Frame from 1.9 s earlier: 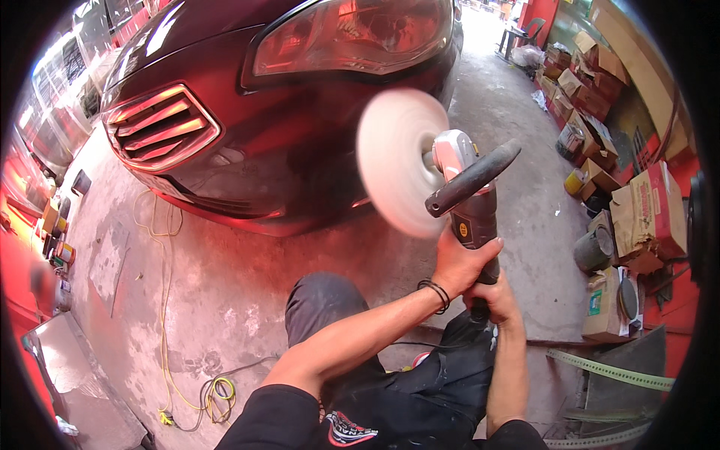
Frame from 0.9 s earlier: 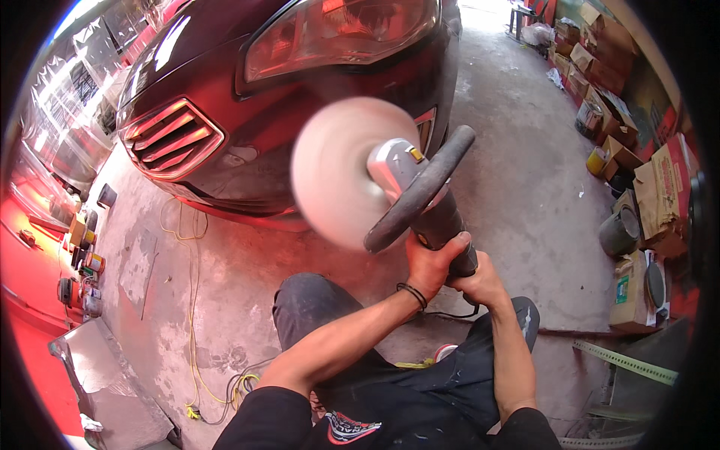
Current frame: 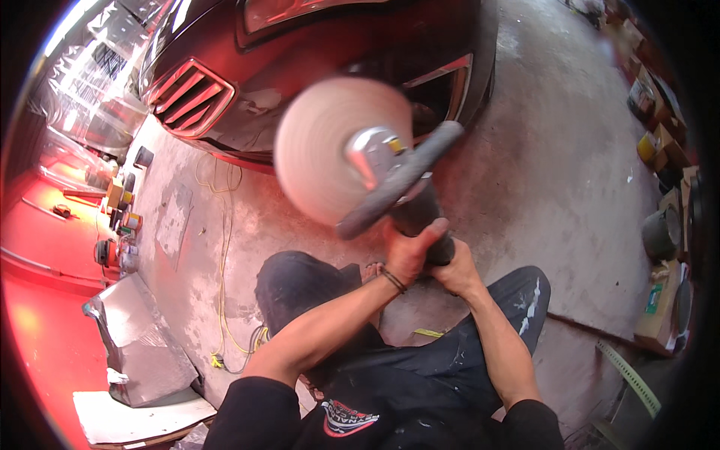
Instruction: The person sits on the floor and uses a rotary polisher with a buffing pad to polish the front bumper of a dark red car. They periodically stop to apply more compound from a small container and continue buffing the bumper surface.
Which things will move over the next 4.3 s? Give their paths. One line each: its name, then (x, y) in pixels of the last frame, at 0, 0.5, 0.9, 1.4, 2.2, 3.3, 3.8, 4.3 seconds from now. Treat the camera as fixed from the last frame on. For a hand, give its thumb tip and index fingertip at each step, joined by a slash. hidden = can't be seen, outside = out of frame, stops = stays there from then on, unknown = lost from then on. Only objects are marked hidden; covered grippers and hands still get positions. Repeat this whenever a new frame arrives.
rotary polisher with buffing pad: (394, 180) (407, 173) (504, 116) (444, 108) (294, 151) (460, 114) (387, 170) (362, 198)
left hand: (442, 223)/(433, 208) (445, 221)/(437, 204) (516, 180)/(501, 167) (492, 174)/(463, 152) (326, 149)/(355, 142) (515, 170)/(500, 163) (439, 199)/(435, 192) (403, 216)/(405, 210)
right hand: (426, 265)/(426, 245) (420, 257)/(423, 239) (467, 217)/(465, 219) (458, 226)/(463, 214) (407, 206)/(422, 187) (497, 236)/(509, 217) (443, 243)/(449, 222) (427, 257)/(432, 239)

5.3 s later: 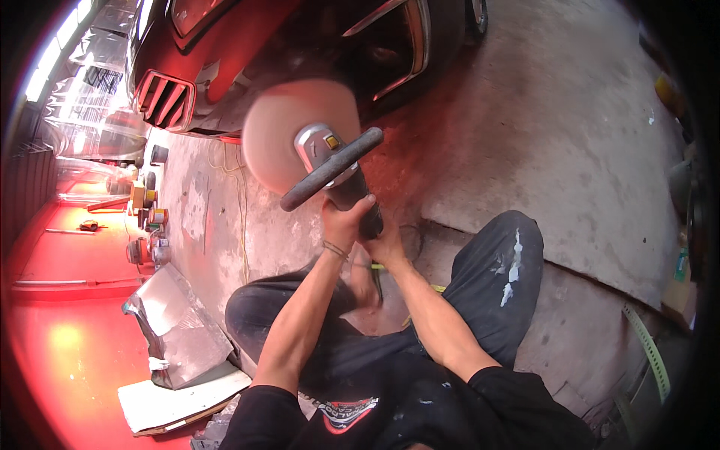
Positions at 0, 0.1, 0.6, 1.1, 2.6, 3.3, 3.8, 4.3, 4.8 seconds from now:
rotary polisher with buffing pad: (335, 171) (337, 176) (371, 182) (432, 167) (347, 157) (275, 174) (250, 182) (303, 184) (313, 186)
left hand: (368, 199)/(356, 187) (370, 205)/(358, 193) (394, 214)/(388, 207) (442, 211)/(442, 203) (380, 152)/(390, 155) (288, 173)/(303, 175) (260, 178)/(272, 176) (306, 197)/(322, 192) (299, 210)/(320, 204)
right hand: (357, 232)/(363, 212) (358, 238)/(364, 220) (386, 248)/(394, 242) (425, 246)/(437, 241) (420, 206)/(429, 190) (317, 210)/(327, 199) (283, 203)/(296, 194) (333, 238)/(346, 223) (344, 257)/(355, 242)

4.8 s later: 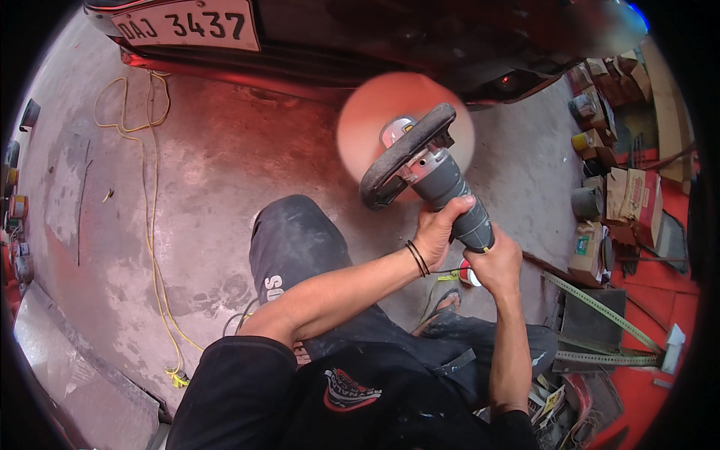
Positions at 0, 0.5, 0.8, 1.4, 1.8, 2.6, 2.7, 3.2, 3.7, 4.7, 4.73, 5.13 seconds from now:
rotary polisher with buffing pad: (428, 169) (439, 168) (469, 177) (455, 163) (469, 161) (450, 150) (440, 145) (381, 125) (358, 102) (470, 140) (464, 141) (304, 142)
left hand: (468, 198)/(464, 193) (482, 204)/(480, 195) (512, 215)/(512, 206) (504, 193)/(499, 179) (517, 192)/(509, 177) (502, 186)/(495, 168) (494, 181)/(487, 163) (437, 155)/(440, 138) (417, 136)/(423, 112) (461, 187)/(455, 160) (452, 186)/(445, 161) (344, 186)/(327, 156)
right hand: (472, 250)/(480, 234) (486, 251)/(498, 237) (514, 256)/(527, 243) (505, 222)/(516, 209) (517, 217)/(525, 204) (506, 213)/(516, 200) (500, 210)/(510, 195) (467, 194)/(478, 179) (456, 184)/(470, 163) (403, 184)/(414, 171) (393, 184)/(404, 170) (299, 191)/(309, 164)

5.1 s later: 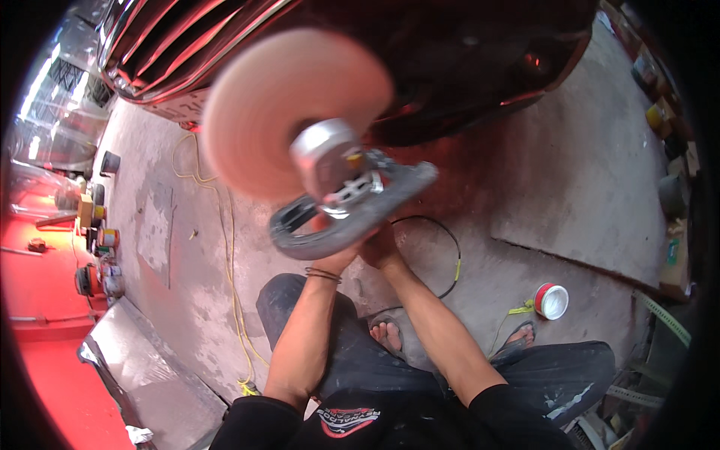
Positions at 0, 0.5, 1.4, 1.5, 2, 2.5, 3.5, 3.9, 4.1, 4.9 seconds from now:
rotary polisher with buffing pad: (335, 186) (312, 185) (432, 171) (428, 168) (374, 158) (465, 156) (556, 140) (462, 164) (444, 145) (527, 116)
left hand: (374, 226)/(354, 198) (378, 215)/(348, 188) (454, 221)/(434, 187) (459, 219)/(443, 185) (435, 202)/(414, 168) (512, 207)/(501, 185) (585, 194)/(573, 176) (531, 206)/(509, 183) (518, 204)/(494, 165) (573, 197)/(561, 154)
right hand: (343, 231)/(350, 204) (349, 234)/(354, 203) (387, 240)/(382, 219) (382, 240)/(381, 219) (404, 228)/(405, 200) (463, 231)/(467, 215) (553, 241)/(555, 231) (508, 243)/(505, 218) (477, 234)/(482, 200) (499, 215)/(504, 188)

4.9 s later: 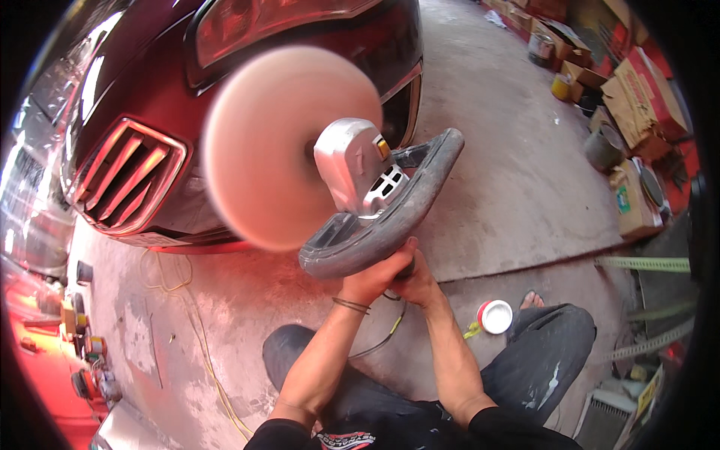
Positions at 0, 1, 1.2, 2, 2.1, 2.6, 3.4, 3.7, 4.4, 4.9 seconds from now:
rotary polisher with buffing pad: (362, 191) (471, 57) (472, 33) (465, 50) (464, 43) (453, 144) (445, 141) (446, 108) (444, 108) (461, 80)
left hand: (413, 244)/(396, 211) (494, 86)/(471, 84) (494, 59)/(479, 58) (485, 73)/(469, 80) (480, 70)/(464, 74) (477, 163)/(450, 159) (470, 166)/(450, 158) (475, 138)/(450, 128) (555, 134)/(536, 124) (475, 108)/(465, 115)
right hand: (371, 277)/(372, 253) (495, 133)/(494, 138) (498, 107)/(497, 112) (485, 104)/(485, 110) (484, 97)/(485, 103) (467, 200)/(466, 207) (446, 207)/(445, 211) (443, 183)/(442, 182) (455, 185)/(454, 183) (466, 159)/(464, 163)

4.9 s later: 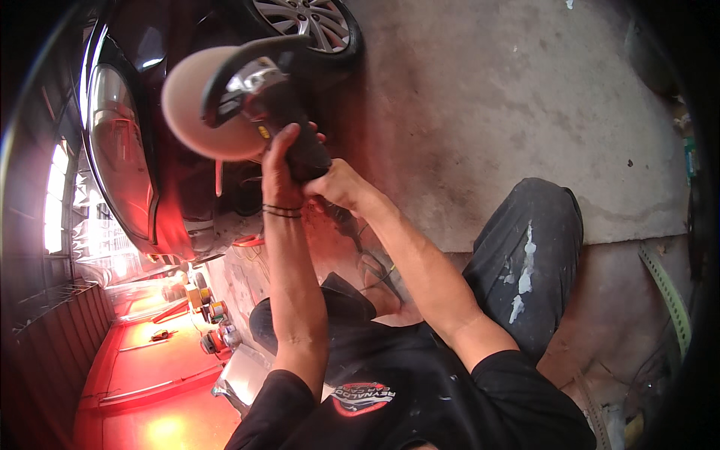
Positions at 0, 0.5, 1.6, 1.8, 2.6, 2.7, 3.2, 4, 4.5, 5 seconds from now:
rotary polisher with buffing pad: (268, 101) (364, 130) (356, 122) (348, 112) (353, 116) (351, 133) (300, 205) (216, 366) (232, 380) (236, 396)
left hand: (292, 128)/(306, 125) (385, 146)/(381, 151) (373, 141)/(375, 145) (367, 131)/(369, 137) (373, 138)/(373, 138) (376, 154)/(375, 156) (335, 243)/(308, 220) (232, 373)/(224, 347) (245, 386)/(232, 360) (249, 409)/(232, 379)
right hand: (306, 193)/(309, 194) (371, 191)/(372, 200) (366, 195)/(367, 198) (362, 187)/(363, 191) (365, 192)/(364, 201) (364, 205)/(362, 214) (335, 300)/(324, 284) (382, 320)/(366, 274) (441, 317)/(418, 290) (460, 308)/(449, 278)

